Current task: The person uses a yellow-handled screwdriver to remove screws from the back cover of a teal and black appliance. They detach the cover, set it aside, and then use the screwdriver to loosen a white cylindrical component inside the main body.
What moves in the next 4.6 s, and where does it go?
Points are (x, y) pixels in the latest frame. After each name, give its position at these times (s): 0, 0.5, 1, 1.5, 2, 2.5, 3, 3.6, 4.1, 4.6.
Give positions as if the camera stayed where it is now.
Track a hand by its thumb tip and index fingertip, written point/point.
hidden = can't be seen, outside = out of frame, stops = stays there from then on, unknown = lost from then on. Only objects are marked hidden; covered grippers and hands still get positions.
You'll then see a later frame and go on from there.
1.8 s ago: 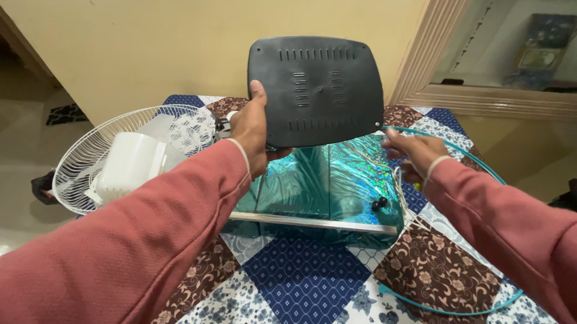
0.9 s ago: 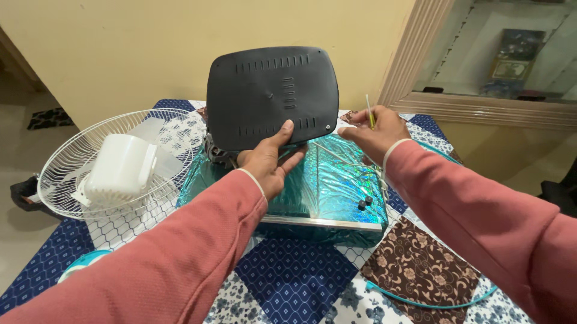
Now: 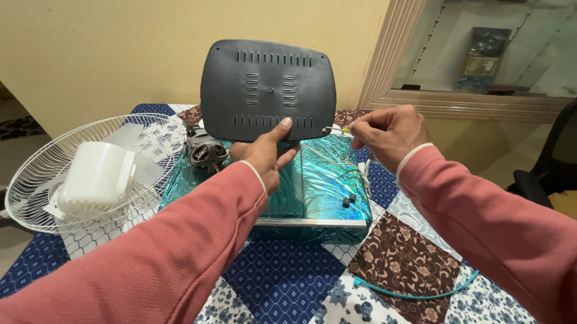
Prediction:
teal and black fan base: (269, 91) (270, 90) (270, 91) (271, 92) (270, 90) (276, 91) (283, 92) (279, 94) (274, 94) (273, 97)
yellow-handled screwdriver: (347, 131) (347, 132) (347, 135) (347, 134) (348, 132) (351, 135) (352, 137) (347, 137) (353, 142) (359, 148)
small silver screw: (325, 130) (324, 129) (325, 132) (325, 133) (326, 130) (331, 133) (335, 139) (330, 141) (326, 143) (323, 144)
left hand: (289, 123)/(258, 134) (289, 123)/(259, 135) (290, 124)/(259, 134) (292, 126)/(259, 135) (291, 123)/(265, 127) (297, 127)/(265, 135) (295, 126)/(274, 143) (290, 125)/(273, 141) (286, 126)/(278, 138) (285, 124)/(279, 138)
right hand: (356, 126)/(352, 133) (355, 127)/(352, 133) (356, 129)/(354, 135) (357, 129)/(356, 132) (355, 125)/(353, 133) (353, 121)/(355, 136) (352, 127)/(356, 138) (345, 141)/(348, 139) (342, 148)/(340, 140) (351, 153)/(359, 146)

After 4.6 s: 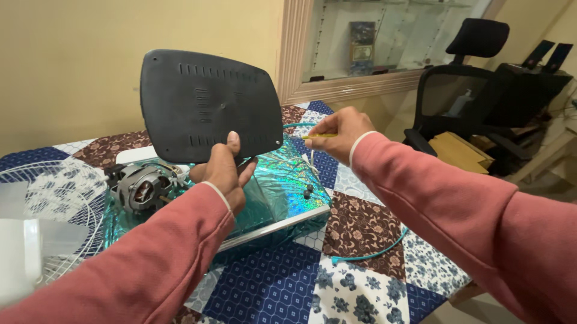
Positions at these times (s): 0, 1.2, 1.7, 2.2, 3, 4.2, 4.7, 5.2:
teal and black fan base: (214, 107) (209, 107) (210, 105) (210, 105) (205, 104) (208, 102) (210, 101) (208, 78)
yellow-handled screwdriver: (312, 137) (301, 138) (299, 135) (297, 135) (294, 130) (298, 125) (291, 126) (298, 165)
left hand: (236, 132)/(230, 147) (232, 132)/(229, 141) (236, 128)/(231, 143) (233, 129)/(231, 140) (227, 124)/(226, 139) (231, 125)/(229, 132) (231, 124)/(233, 132) (224, 97)/(227, 105)
right hand: (307, 143)/(310, 136) (302, 132)/(307, 137) (300, 130)/(307, 136) (298, 130)/(305, 132) (296, 124)/(305, 130) (301, 132)/(289, 126) (292, 127)/(291, 123) (309, 168)/(290, 168)

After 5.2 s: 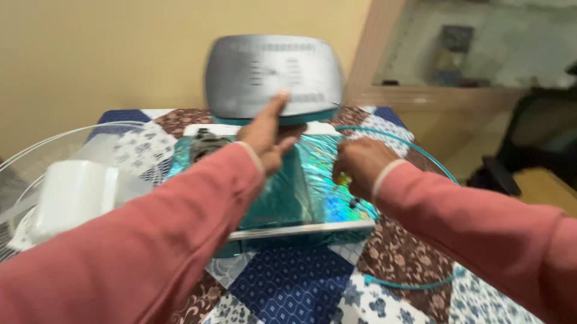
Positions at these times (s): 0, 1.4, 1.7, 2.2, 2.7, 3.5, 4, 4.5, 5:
teal and black fan base: (273, 78) (279, 106) (279, 106) (277, 105) (277, 104) (279, 108) (277, 105) stops
yellow-handled screwdriver: (344, 178) (359, 162) (360, 158) (358, 161) (360, 157) (355, 153) (349, 150) (358, 146) (348, 150)
left hand: (285, 98)/(286, 106) (299, 136)/(286, 141) (299, 135)/(285, 140) (298, 133)/(287, 138) (298, 132)/(287, 138) (298, 135)/(296, 141) stops
right hand: (356, 183)/(336, 180) (362, 154)/(353, 166) (364, 152)/(356, 162) (364, 153)/(349, 164) (365, 151)/(354, 162) (356, 139)/(355, 161) (356, 159)/(352, 154) (350, 151)/(351, 149) (347, 151)/(361, 164)

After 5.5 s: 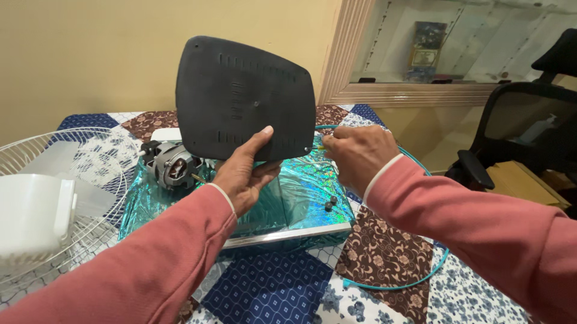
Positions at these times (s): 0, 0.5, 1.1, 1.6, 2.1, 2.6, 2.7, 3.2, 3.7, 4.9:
yellow-handled screwdriver: (324, 148) (326, 150) (324, 147) (322, 147) (322, 143) (328, 139) (320, 142) (329, 137) (333, 134) (354, 127)
small silver screw: (306, 148) (307, 149) (307, 152) (306, 155) (306, 148) (307, 146) (307, 147) (307, 140) (307, 144) (311, 133)
left hand: (267, 133)/(269, 137) (269, 134)/(270, 137) (270, 135)/(266, 136) (270, 136)/(267, 138) (269, 132)/(267, 135) (269, 130)/(270, 136) (268, 131)/(269, 137) (268, 127)/(264, 135) (267, 129)/(261, 136) (269, 121)/(264, 130)
right hand: (327, 157)/(329, 149) (326, 156)/(341, 164) (326, 161)/(329, 151) (334, 150)/(322, 146) (324, 148)/(337, 152) (314, 148)/(323, 129) (320, 141)/(346, 148) (325, 144)/(321, 134) (327, 146)/(323, 139) (327, 137)/(342, 146)

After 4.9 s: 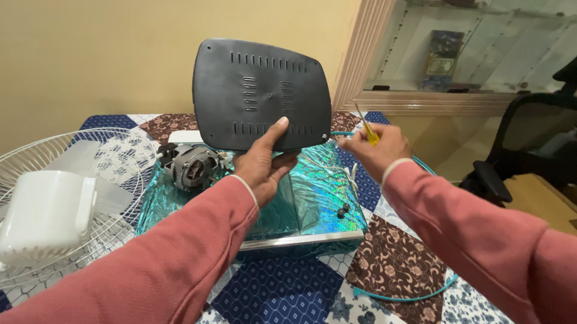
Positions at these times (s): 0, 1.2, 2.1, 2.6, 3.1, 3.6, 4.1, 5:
teal and black fan base: (262, 95) (263, 97) (271, 101) (271, 103) (273, 104) (277, 108) (275, 115) (279, 118)
yellow-handled screwdriver: (369, 131) (322, 125) (324, 155) (340, 142) (326, 150) (332, 162) (341, 188) (367, 150)
left hand: (283, 123)/(277, 132) (282, 125)/(272, 139) (290, 133)/(268, 142) (290, 136)/(271, 145) (292, 137)/(273, 144) (294, 143)/(274, 149) (290, 152)/(274, 155) (283, 144)/(270, 153)
right hand: (340, 141)/(355, 151) (324, 137)/(323, 133) (331, 162)/(326, 156) (329, 153)/(331, 152) (328, 161)/(332, 150) (334, 170)/(338, 159) (336, 201)/(336, 193) (349, 162)/(351, 158)

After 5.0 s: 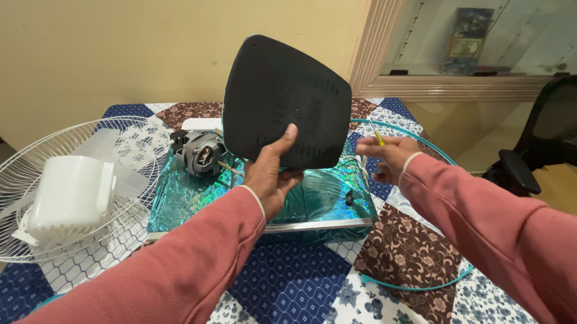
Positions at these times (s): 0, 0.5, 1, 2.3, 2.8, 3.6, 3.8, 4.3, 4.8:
teal and black fan base: (288, 105) (286, 107) (311, 135) (291, 168) (290, 167) (294, 164) (294, 164) (296, 166) (298, 172)
yellow-handled screwdriver: (379, 139) (362, 124) (349, 128) (366, 93) (329, 38) (318, 77) (328, 71) (318, 72) (335, 82)
left hand: (291, 131)/(279, 141) (278, 136)/(270, 144) (262, 120)/(285, 137) (274, 173)/(252, 134) (274, 174)/(261, 122) (275, 166)/(262, 119) (275, 169)/(262, 121) (277, 171)/(265, 120) (277, 177)/(268, 125)
right hand: (359, 151)/(361, 147) (342, 129)/(350, 138) (318, 137)/(328, 140) (350, 96)/(351, 96) (322, 20)/(321, 41) (305, 65)/(312, 84) (323, 56)/(323, 75) (306, 67)/(308, 74) (328, 73)/(327, 83)

